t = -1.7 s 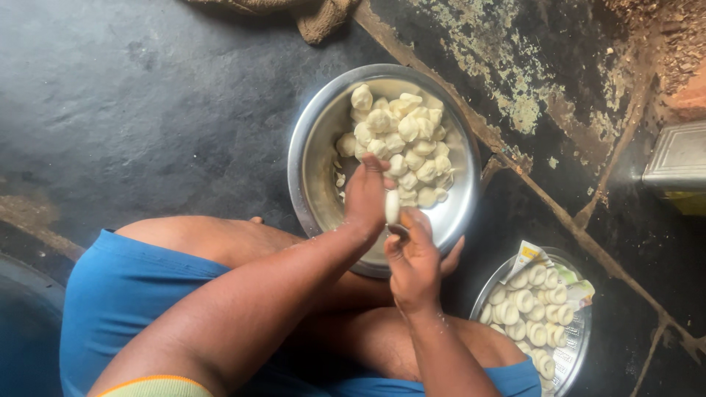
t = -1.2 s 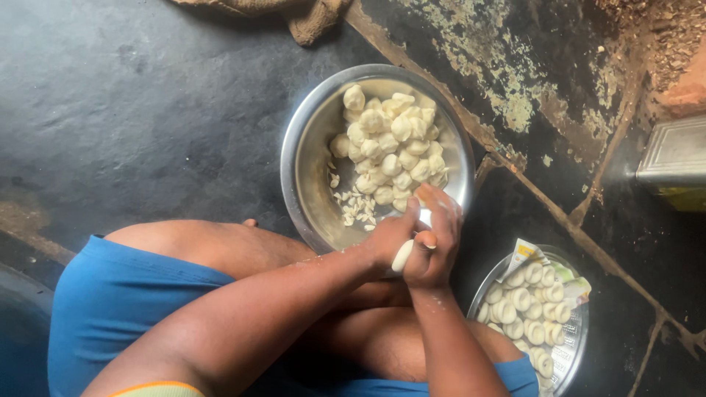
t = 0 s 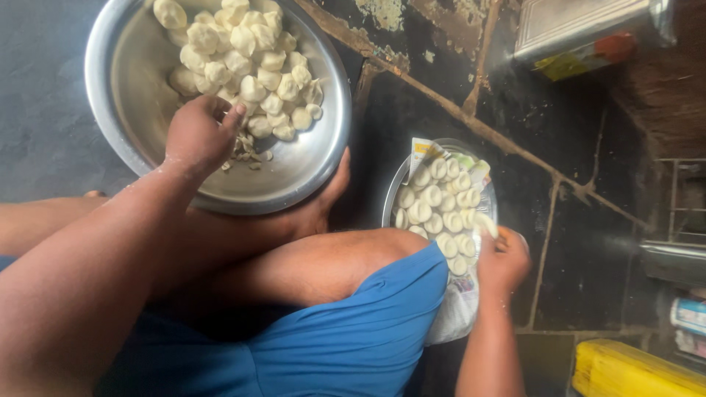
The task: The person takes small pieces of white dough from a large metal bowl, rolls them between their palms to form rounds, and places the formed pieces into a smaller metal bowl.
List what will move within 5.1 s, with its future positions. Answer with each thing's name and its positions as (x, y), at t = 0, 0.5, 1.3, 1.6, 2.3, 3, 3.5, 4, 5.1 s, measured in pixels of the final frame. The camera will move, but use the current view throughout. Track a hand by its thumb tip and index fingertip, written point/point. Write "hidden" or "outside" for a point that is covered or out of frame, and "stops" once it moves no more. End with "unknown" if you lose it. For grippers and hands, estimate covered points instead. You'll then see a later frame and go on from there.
white dough piece: (485, 225) (470, 233) hidden hidden hidden hidden hidden hidden hidden
white dough piece: hidden hidden hidden (280, 104) (298, 142) hidden hidden (282, 180) (263, 169)
left hand: (242, 111)/(227, 117) (237, 115)/(224, 122) (201, 49)/(203, 58) (190, 46)/(196, 58) (288, 131)/(288, 150) (246, 82)/(280, 85) (231, 93)/(260, 82) (256, 112)/(251, 87) (251, 103)/(236, 85)
right hand: (481, 235)/(492, 229) (473, 240)/(479, 243) (317, 116)/(325, 84) (275, 121)/(275, 95) (278, 153)/(275, 130) (277, 130)/(273, 87) (304, 144)/(291, 107) (257, 148)/(287, 90) (301, 121)/(267, 64)

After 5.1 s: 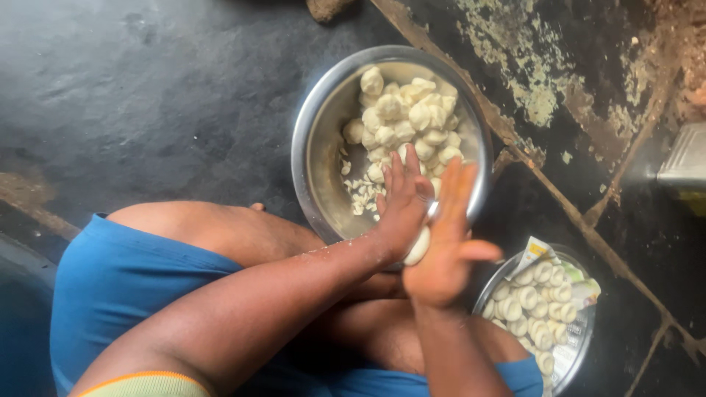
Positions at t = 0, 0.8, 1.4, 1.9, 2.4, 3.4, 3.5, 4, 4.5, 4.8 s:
white dough piece: (417, 246) (440, 232) (438, 195) (410, 235) (409, 259) (589, 334) (570, 329) (558, 331) hidden hidden
left hand: (426, 186)/(404, 153) (428, 189)/(431, 181) (403, 159)/(423, 183) (409, 178)/(429, 205) (424, 213)/(413, 211) (403, 185)/(386, 181) (403, 186)/(387, 182) (408, 186)/(393, 181) (414, 181)/(402, 176) (408, 177)/(397, 173)
right hand: (488, 237)/(458, 164) (505, 233)/(485, 166) (431, 207)/(439, 187) (443, 229)/(428, 205) (442, 222)/(446, 188) (587, 337)/(598, 341) (571, 332)/(580, 336) (567, 325)/(562, 328) (482, 201)/(500, 177) (424, 178)/(434, 160)

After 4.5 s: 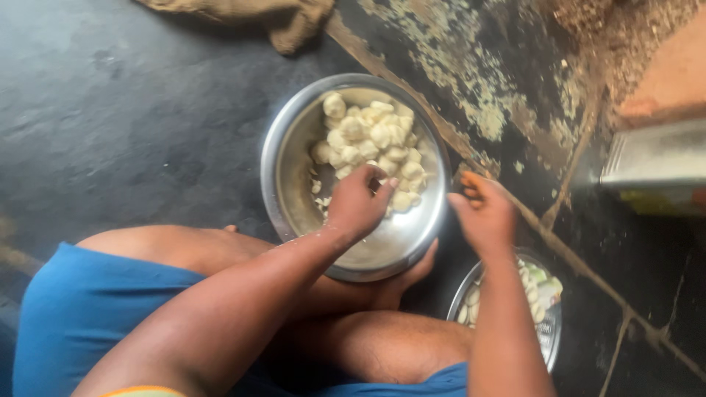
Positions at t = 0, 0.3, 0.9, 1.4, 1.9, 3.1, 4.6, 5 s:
white dough piece: hidden (406, 177) (416, 215) (450, 215) hidden (402, 239) (396, 236) (396, 235)
left hand: (393, 180)/(382, 177) (388, 176)/(377, 175) (414, 200)/(399, 219) (400, 204)/(396, 206) (397, 177)/(404, 162) (408, 187)/(380, 162) (397, 186)/(376, 164) (398, 185)/(381, 166)
right hand: (457, 198)/(470, 175) (402, 181)/(410, 163) (399, 223)/(403, 198) (455, 198)/(447, 201) (412, 206)/(401, 169) (449, 219)/(432, 167) (455, 206)/(422, 157) (450, 203)/(417, 157)

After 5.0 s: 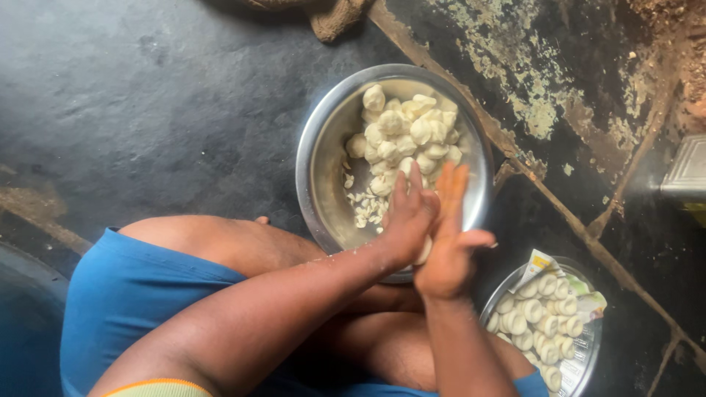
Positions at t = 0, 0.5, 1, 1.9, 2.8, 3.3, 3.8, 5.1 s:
white dough piece: (424, 250) (430, 222) (441, 203) (402, 273) (472, 281) (540, 370) hidden hidden
left hand: (430, 196)/(412, 172) (420, 181)/(433, 214) (409, 166)/(422, 187) (422, 218)/(418, 222) (409, 185)/(395, 183) (409, 204)/(389, 204) (411, 203)/(388, 201) (394, 171)/(380, 157)
right hand: (488, 227)/(453, 169) (509, 222)/(498, 171) (438, 214)/(441, 195) (436, 251)/(433, 196) (475, 296)/(488, 283) (542, 367)/(553, 366) (559, 351)/(564, 353) (473, 206)/(480, 186)

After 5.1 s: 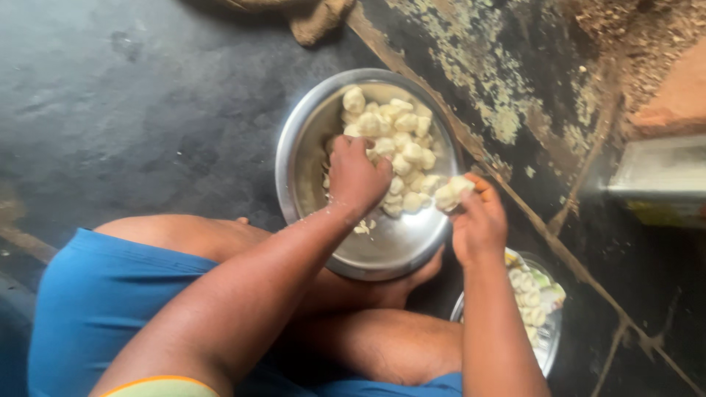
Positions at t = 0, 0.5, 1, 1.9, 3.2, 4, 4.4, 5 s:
white dough piece: (452, 193) (452, 206) (458, 209) hidden hidden (407, 239) stops
left hand: (387, 159)/(372, 146) (442, 200)/(419, 218) (454, 198)/(440, 214) (437, 211)/(432, 164) (413, 194)/(396, 167) (412, 192)/(388, 165) (410, 188)/(386, 165) (412, 179)/(400, 155)
right hand: (461, 191)/(466, 173) (444, 216)/(455, 191) (443, 216)/(444, 198) (428, 210)/(437, 169) (464, 222)/(445, 167) (459, 225)/(444, 177) (460, 210)/(439, 165) (461, 206)/(423, 171)

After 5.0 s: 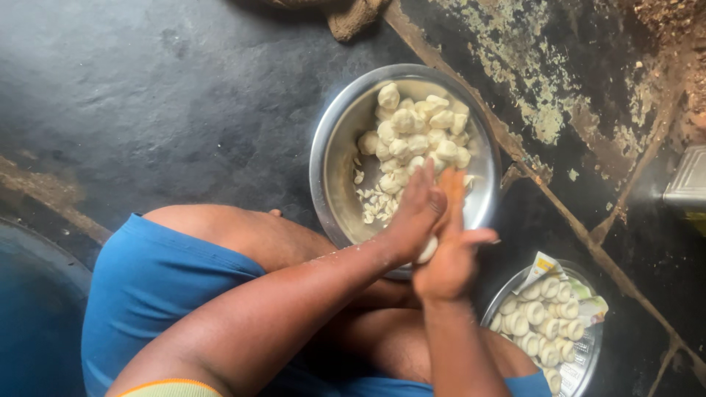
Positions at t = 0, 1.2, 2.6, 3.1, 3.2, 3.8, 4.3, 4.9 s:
white dough piece: (427, 249) (393, 220) (486, 272) (523, 309) (512, 303) hidden hidden hidden
white dough piece: hidden hidden hidden hidden hidden hidden (414, 210) (447, 225)
left hand: (434, 191)/(423, 164) (368, 167)/(387, 174) (415, 183)/(402, 182) (427, 201)/(410, 203) (428, 203)/(411, 205) (416, 165)/(410, 175) (411, 160)/(401, 170) (441, 212)/(428, 233)
right hand: (485, 222)/(447, 182) (397, 246)/(395, 219) (492, 286)/(505, 273) (526, 315)/(537, 310) (522, 312)/(532, 308) (436, 238)/(444, 221) (409, 217)/(417, 206) (439, 232)/(444, 210)

